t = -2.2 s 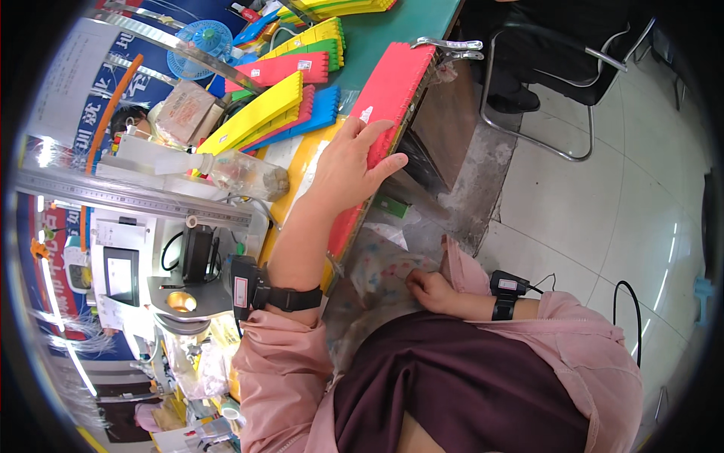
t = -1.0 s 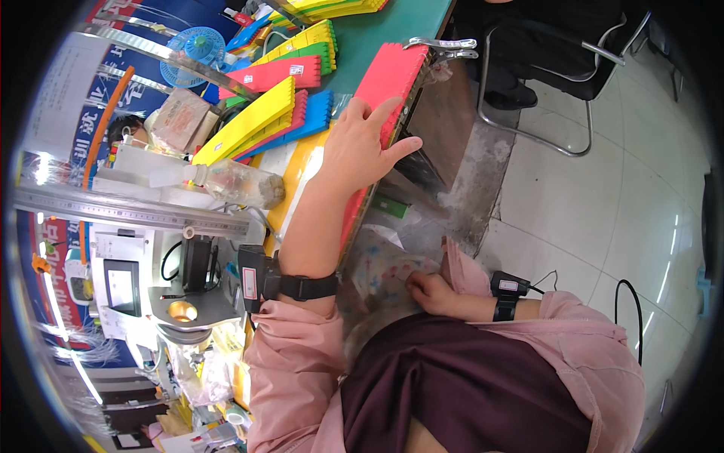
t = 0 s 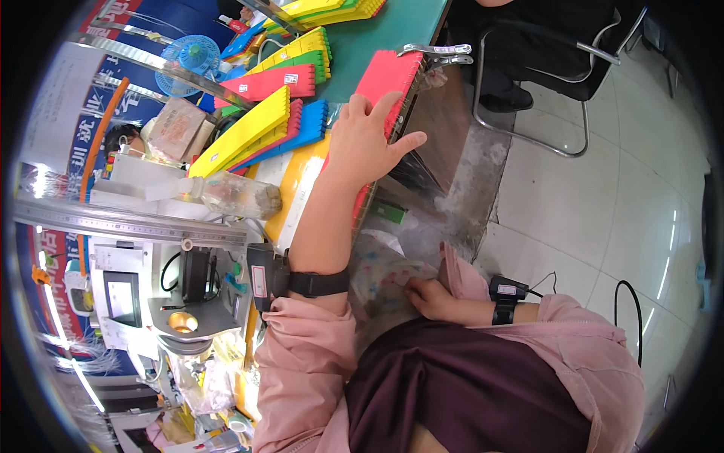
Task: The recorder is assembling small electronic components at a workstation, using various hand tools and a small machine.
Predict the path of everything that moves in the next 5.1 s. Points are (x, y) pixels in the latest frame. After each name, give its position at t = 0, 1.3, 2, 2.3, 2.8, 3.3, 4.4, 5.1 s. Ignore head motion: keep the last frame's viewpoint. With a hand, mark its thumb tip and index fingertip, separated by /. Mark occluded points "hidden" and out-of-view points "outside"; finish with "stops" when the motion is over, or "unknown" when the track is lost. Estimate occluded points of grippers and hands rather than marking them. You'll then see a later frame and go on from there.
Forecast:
yellow notched plastic board: (243, 129) (243, 129) (243, 129) (252, 124) (242, 77) (329, 290) (344, 187) (341, 191)
left hand: (421, 140)/(395, 91) (365, 308)/(308, 257) (365, 307)/(311, 260) (370, 307)/(313, 260) (359, 300)/(305, 267) (325, 322)/(259, 273) (340, 279)/(289, 259) (335, 288)/(293, 261)
right hand: (409, 292)/(406, 290) (438, 101)/(421, 72) (292, 93)/(285, 67) (295, 121)/(278, 83) (456, 25)/outside (612, 200)/(555, 42) (429, 59)/(431, 58) (424, 50)/(427, 51)

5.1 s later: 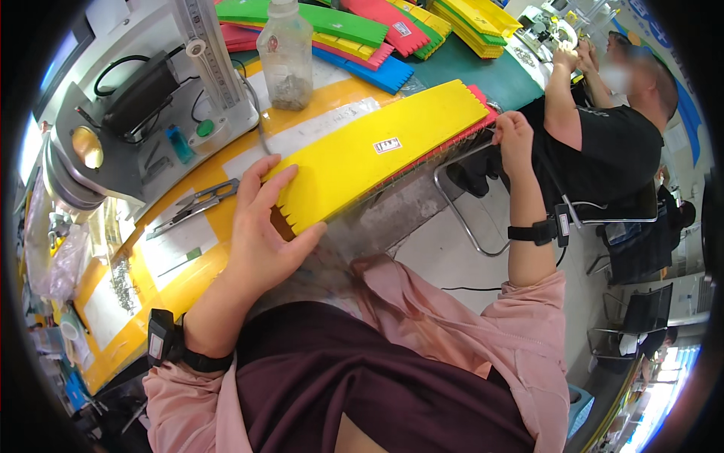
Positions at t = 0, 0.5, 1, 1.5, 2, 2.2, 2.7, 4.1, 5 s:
right hand: (498, 116)/(497, 118) (498, 119)/(499, 115) (496, 118)/(494, 115) (496, 120)/(494, 117) (513, 126)/(513, 122) (506, 127)/(508, 123) (496, 121)/(496, 117) (490, 121)/(491, 116) (501, 120)/(503, 115)

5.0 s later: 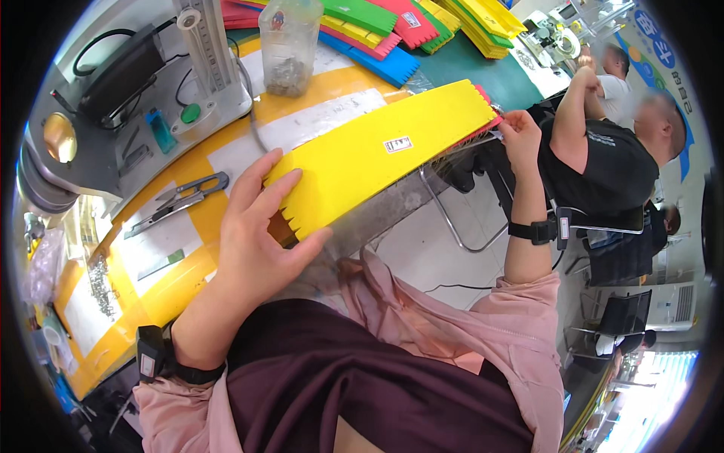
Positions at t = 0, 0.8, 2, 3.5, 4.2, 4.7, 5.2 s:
red notched plastic board: (483, 96) (483, 96) (483, 96) (404, 136) stops
yellow notched plastic board: (388, 149) (392, 151) (389, 143) (532, 143) (522, 120) (525, 122) (517, 128)
right hand: (501, 122)/(503, 118) (493, 123)/(493, 120) (494, 162)/(493, 157) (517, 162)/(509, 155) (516, 153)/(506, 142) (509, 154)/(504, 142) (519, 152)/(503, 146)

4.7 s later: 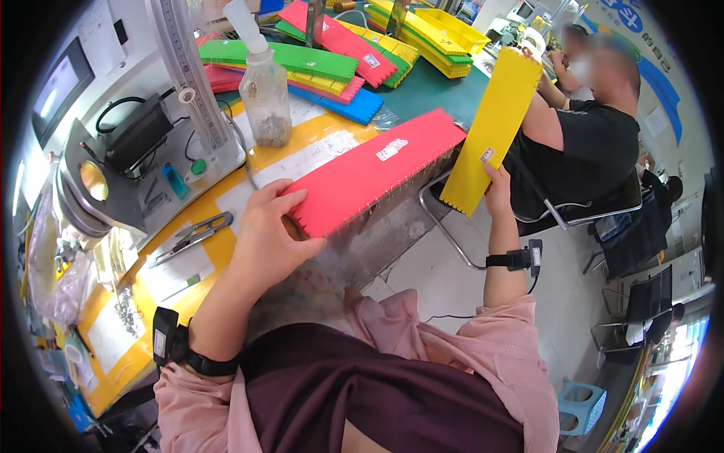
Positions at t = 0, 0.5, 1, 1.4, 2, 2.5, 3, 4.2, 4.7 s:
red notched plastic board: (379, 170) (378, 170) (371, 171) (360, 182) (316, 213) (175, 250) (61, 331) hidden hidden
yellow notched plastic board: (494, 130) (487, 138) (492, 139) (490, 139) (506, 155) (385, 183) hidden hidden hidden
left hand: (315, 241)/(299, 193) (312, 237)/(297, 191) (302, 244)/(288, 198) (288, 257)/(274, 210) (234, 314)/(216, 260) (130, 419)/(95, 362) unknown
right hand: (485, 165)/(480, 155) (495, 160)/(481, 158) (489, 162)/(479, 153) (493, 158)/(482, 151) (517, 170)/(503, 166) (397, 168)/(388, 176) (316, 136)/(276, 18) unknown

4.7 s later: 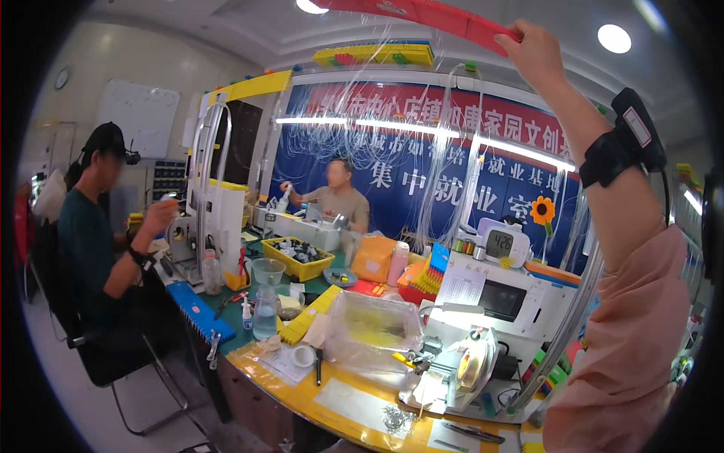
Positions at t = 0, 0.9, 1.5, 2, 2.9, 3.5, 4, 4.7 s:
red notched plastic board: (413, 11) (386, 31) (379, 42) (383, 40) hidden hidden hidden hidden
yellow notched plastic board: (532, 442) (532, 442) (532, 442) (532, 442) (532, 442) (592, 434) (580, 442) (566, 451)
left hand: outside/(278, 452) (287, 418)/(284, 419) (288, 420)/(287, 421) (289, 430)/(288, 430) outside outside unknown
right hand: (497, 34)/(505, 34) (436, 36)/(444, 34) (434, 41)/(439, 42) (434, 29)/(444, 20) unknown

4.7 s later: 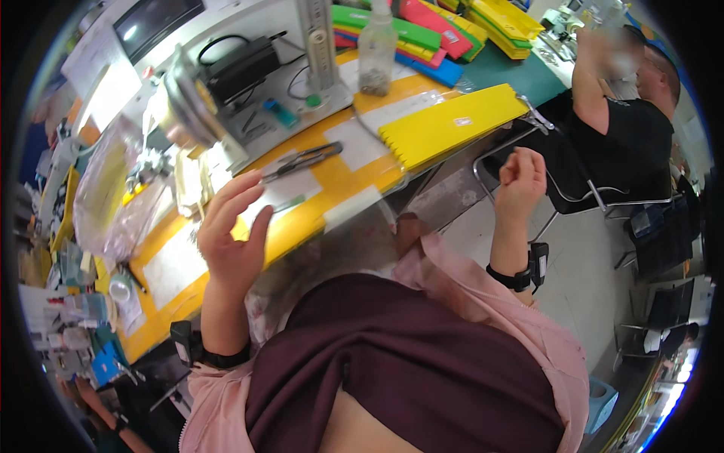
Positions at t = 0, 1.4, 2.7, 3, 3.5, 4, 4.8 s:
left hand: (267, 210)/(262, 189) (180, 264)/(170, 247) (212, 241)/(206, 239) (183, 218)/(171, 202) (163, 187)/(167, 189) (130, 202)/(146, 205) (177, 217)/(150, 187)
right hand: (524, 150)/(517, 151) (238, 226)/(238, 221) (220, 232)/(225, 226) (191, 201)/(195, 206) (206, 215)/(212, 218) (173, 161)/(172, 169) (161, 140)/(162, 143)

